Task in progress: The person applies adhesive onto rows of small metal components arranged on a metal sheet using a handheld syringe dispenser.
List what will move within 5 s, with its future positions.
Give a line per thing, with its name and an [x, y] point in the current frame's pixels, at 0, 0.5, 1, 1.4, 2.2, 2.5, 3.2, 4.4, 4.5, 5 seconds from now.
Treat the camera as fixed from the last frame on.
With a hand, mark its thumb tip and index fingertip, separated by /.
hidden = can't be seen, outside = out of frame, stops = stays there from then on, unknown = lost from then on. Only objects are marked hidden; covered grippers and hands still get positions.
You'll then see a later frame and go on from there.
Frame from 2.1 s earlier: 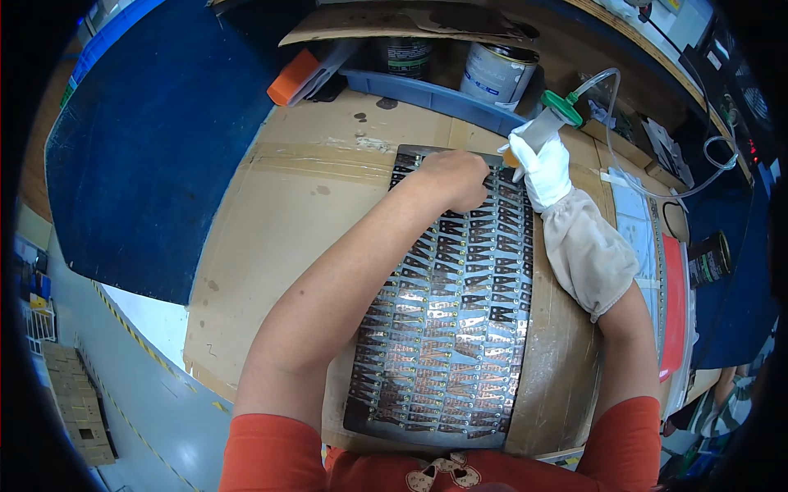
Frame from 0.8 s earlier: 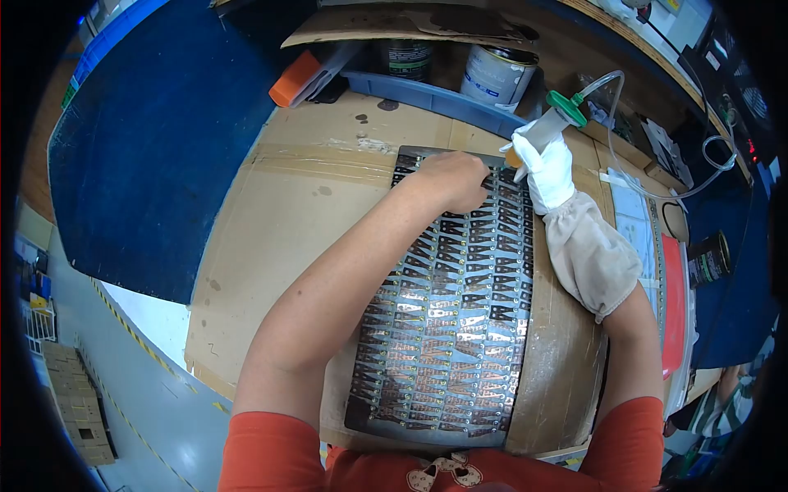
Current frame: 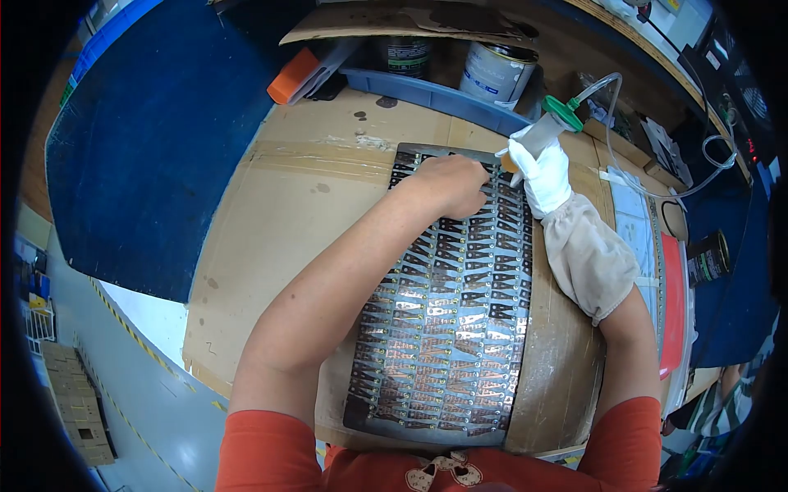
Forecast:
syringe dispenser with green cap: [542, 134] [543, 133] [549, 136] [544, 140] [543, 141] [544, 138] [545, 146] [550, 150] stops
right hand: [510, 143]/[517, 136] [512, 143]/[518, 135] [516, 147]/[521, 139] [511, 151]/[518, 142] [511, 151]/[516, 143] [512, 151]/[519, 143] [512, 159]/[518, 149] [519, 161]/[525, 151] [515, 166]/[522, 157] [513, 166]/[518, 156]

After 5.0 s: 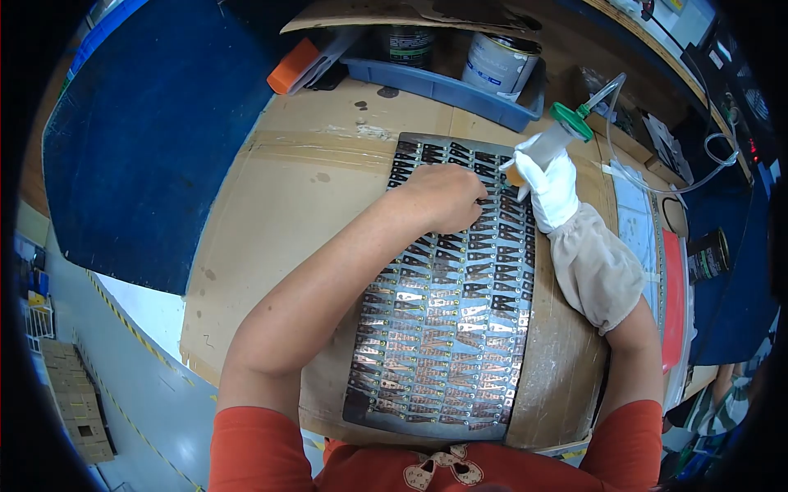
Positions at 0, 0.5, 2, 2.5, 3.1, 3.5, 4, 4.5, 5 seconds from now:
syringe dispenser with green cap: [550, 144] [549, 144] [550, 150] [551, 151] [550, 159] [549, 159] [549, 158] [556, 166] [552, 167]
left hand: [474, 209]/[479, 196] [475, 208]/[478, 195] [474, 217]/[479, 206] [473, 216]/[479, 207] [474, 226]/[479, 216] [473, 227]/[480, 216] [473, 227]/[479, 216] [473, 227]/[479, 216] [471, 232]/[479, 223]
right hand: [516, 156]/[522, 147] [516, 155]/[522, 146] [515, 164]/[521, 154] [517, 164]/[523, 155] [515, 173]/[521, 164] [514, 175]/[519, 165] [514, 173]/[519, 164] [520, 179]/[526, 170] [517, 183]/[522, 173]

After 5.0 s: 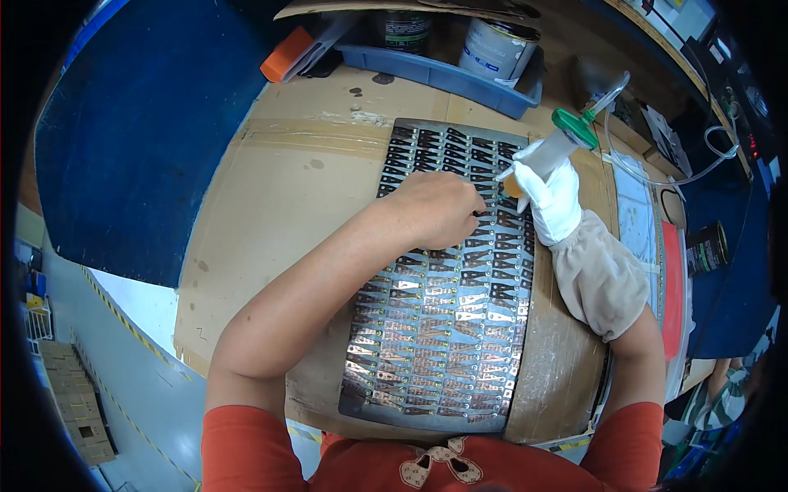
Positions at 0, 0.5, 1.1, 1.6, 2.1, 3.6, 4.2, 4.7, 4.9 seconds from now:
syringe dispenser with green cap: [552, 153] [552, 152] [551, 151] [557, 155] [553, 164] [554, 174] stops
right hand: [516, 168]/[521, 158] [515, 166]/[521, 157] [516, 164]/[519, 154] [519, 171]/[523, 159] [516, 179]/[522, 167] [518, 190]/[521, 176] stops

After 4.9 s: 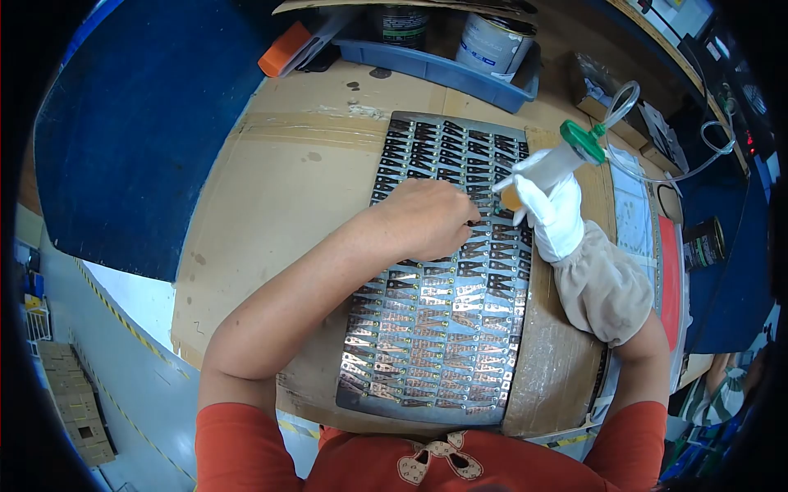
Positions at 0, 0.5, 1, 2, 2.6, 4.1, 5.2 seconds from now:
syringe dispenser with green cap: [554, 165] [549, 172] [550, 171] [550, 180] [549, 180] [549, 190] [551, 189]
right hand: [515, 181]/[519, 169] [510, 190]/[516, 176] [511, 189]/[516, 176] [509, 200]/[514, 187] [510, 200]/[516, 186] [508, 212]/[512, 197] [510, 208]/[514, 195]

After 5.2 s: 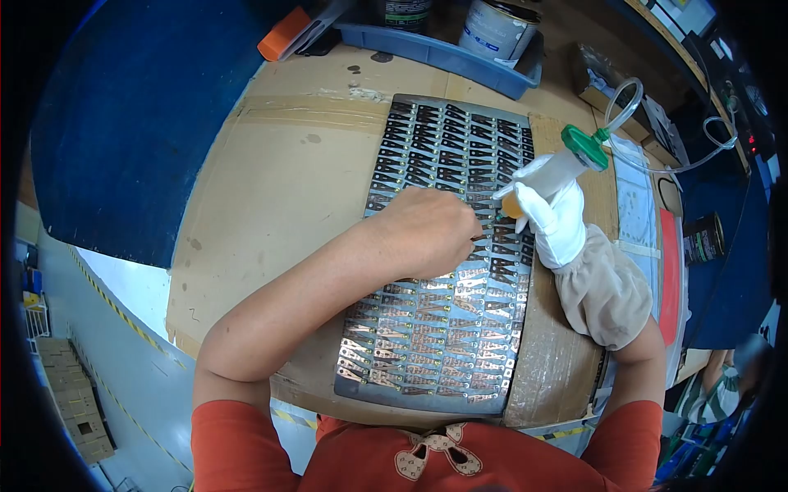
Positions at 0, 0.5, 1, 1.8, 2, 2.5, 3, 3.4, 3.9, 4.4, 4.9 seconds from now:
syringe dispenser with green cap: [557, 172] [558, 191] [557, 188] [559, 187] [567, 194] [559, 205] [560, 205] [561, 203] [558, 214] stops
left hand: [461, 240]/[468, 231] [460, 253]/[470, 242] [458, 255]/[464, 246] [460, 256]/[467, 244] [458, 261]/[467, 246] [458, 265]/[465, 253] [458, 265]/[463, 255] [458, 266]/[465, 252] [452, 276]/[461, 263] stops
right hand: [515, 190]/[519, 178] [517, 209]/[522, 192] [516, 205]/[521, 187] [517, 205]/[523, 189] [525, 211]/[528, 195] [515, 224]/[523, 203] [515, 223]/[521, 203] [518, 223]/[523, 201] [516, 232]/[522, 209] stops

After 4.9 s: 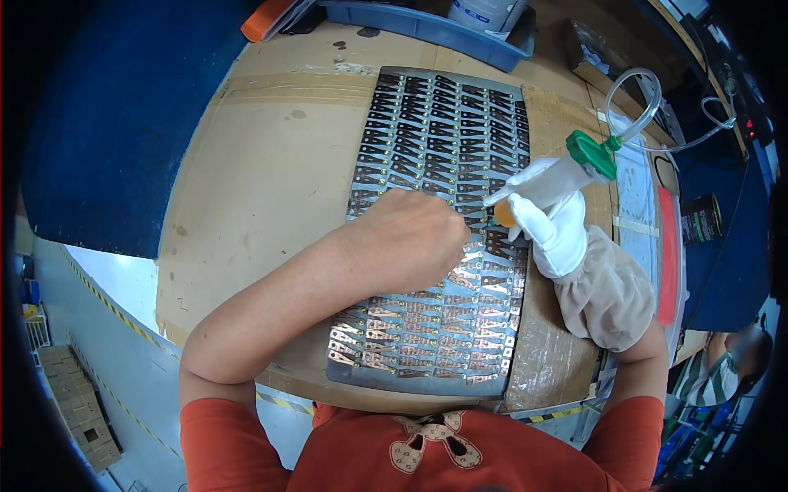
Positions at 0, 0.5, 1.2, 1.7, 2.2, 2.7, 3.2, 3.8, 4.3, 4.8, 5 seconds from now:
syringe dispenser with green cap: [558, 182] [560, 199] [556, 195] [557, 194] [562, 215] [557, 213] [556, 212] [563, 227] [557, 227] stops
left hand: [446, 247]/[450, 238] [447, 255]/[457, 241] [446, 262]/[455, 252] [445, 264]/[455, 251] [441, 273]/[453, 258] [442, 273]/[447, 263] [441, 274]/[444, 265] [433, 283]/[434, 282] [442, 285]/[449, 271] stops
right hand: [512, 201]/[516, 179] [512, 220]/[517, 198] [508, 216]/[514, 199] [510, 215]/[516, 196] [510, 235]/[515, 213] [506, 235]/[512, 214] [507, 232]/[512, 212] [513, 246]/[521, 218] [509, 247]/[518, 216] [506, 246]/[513, 220] [507, 243]/[513, 221]

